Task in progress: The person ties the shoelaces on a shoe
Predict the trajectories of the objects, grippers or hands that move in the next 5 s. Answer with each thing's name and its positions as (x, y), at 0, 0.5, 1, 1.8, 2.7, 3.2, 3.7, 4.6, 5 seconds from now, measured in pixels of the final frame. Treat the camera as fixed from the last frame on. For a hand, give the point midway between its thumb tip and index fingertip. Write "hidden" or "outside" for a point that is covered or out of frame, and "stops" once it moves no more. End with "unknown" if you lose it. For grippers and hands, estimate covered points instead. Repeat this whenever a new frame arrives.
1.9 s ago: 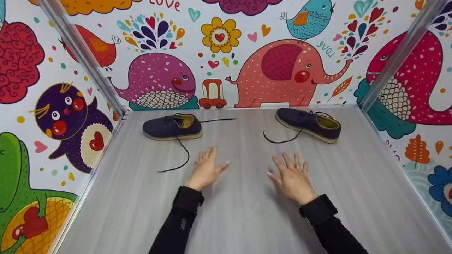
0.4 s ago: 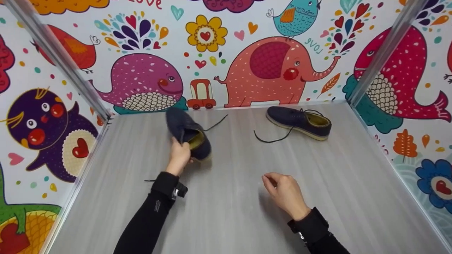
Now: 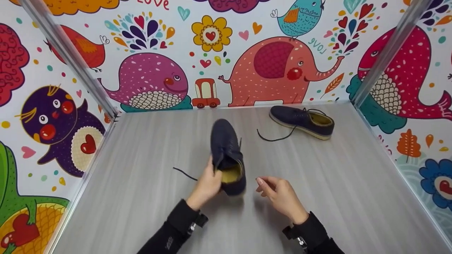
navy lace-up shoe: (227, 156) (248, 196) (249, 199) (251, 199) (251, 199) (262, 200) (262, 201) (253, 203) (254, 202)
left hand: (215, 163) (234, 199) (238, 199) (235, 205) (264, 137) (259, 172) (261, 195) (258, 175) (272, 161)
right hand: (257, 183) (263, 199) (265, 200) (270, 184) (279, 184) (284, 180) (290, 171) (292, 164) (295, 166)

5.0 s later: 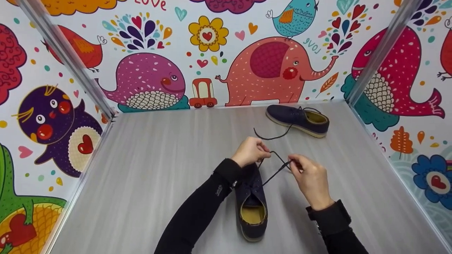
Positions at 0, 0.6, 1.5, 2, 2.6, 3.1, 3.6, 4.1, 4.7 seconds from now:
left hand: (268, 158) (228, 146) (243, 187) (237, 189) (240, 189) (251, 185) (250, 183) (248, 185) (243, 186)
right hand: (291, 162) (262, 148) (264, 173) (301, 156) (293, 177) (263, 187) (255, 191) (264, 190) (288, 186)

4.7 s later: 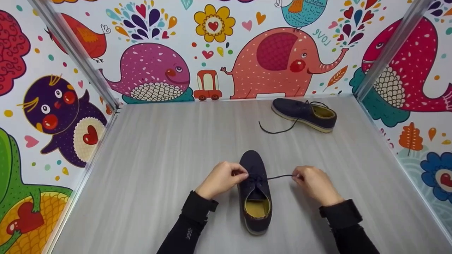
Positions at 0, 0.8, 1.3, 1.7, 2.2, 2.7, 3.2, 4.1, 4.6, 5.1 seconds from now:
left hand: (248, 179) (245, 182) (231, 187) (230, 188) (232, 196) (233, 165) (235, 145) (242, 161) (244, 166) (248, 156)
right hand: (293, 181) (270, 186) (291, 183) (291, 187) (286, 187) (280, 193) (274, 190) (275, 166) (281, 167) (284, 168)

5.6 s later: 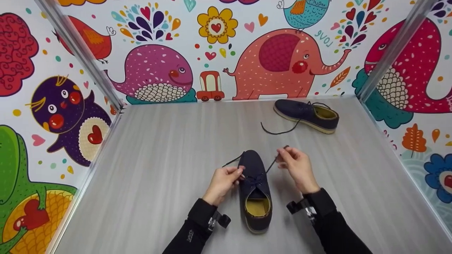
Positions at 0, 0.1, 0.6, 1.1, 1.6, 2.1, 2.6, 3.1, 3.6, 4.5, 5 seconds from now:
left hand: (243, 172) (243, 171) (245, 174) (243, 171) (243, 173) (245, 192) (235, 206) (229, 188) (229, 173) (245, 185) (247, 182)
right hand: (278, 154) (270, 147) (238, 156) (249, 184) (253, 177) (259, 172) stops

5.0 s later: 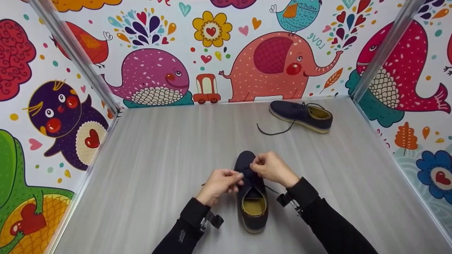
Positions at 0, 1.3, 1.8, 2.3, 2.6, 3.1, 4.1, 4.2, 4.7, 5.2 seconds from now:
left hand: (243, 181) (254, 194) (245, 174) (248, 177) (248, 178) (248, 180) (243, 182) (243, 183) (243, 183) (251, 190)
right hand: (252, 172) (251, 170) (250, 173) (253, 185) (255, 193) (272, 189) (255, 182) (254, 181) (254, 183) (258, 180)

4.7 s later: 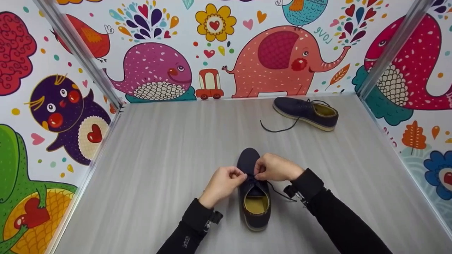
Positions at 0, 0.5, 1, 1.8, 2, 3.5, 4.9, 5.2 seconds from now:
left hand: (245, 181) (253, 188) (248, 171) (252, 178) (250, 178) (236, 178) (227, 186) (229, 185)
right hand: (257, 181) (261, 178) (259, 177) (255, 181) (254, 189) (271, 180) (278, 185) (275, 186)

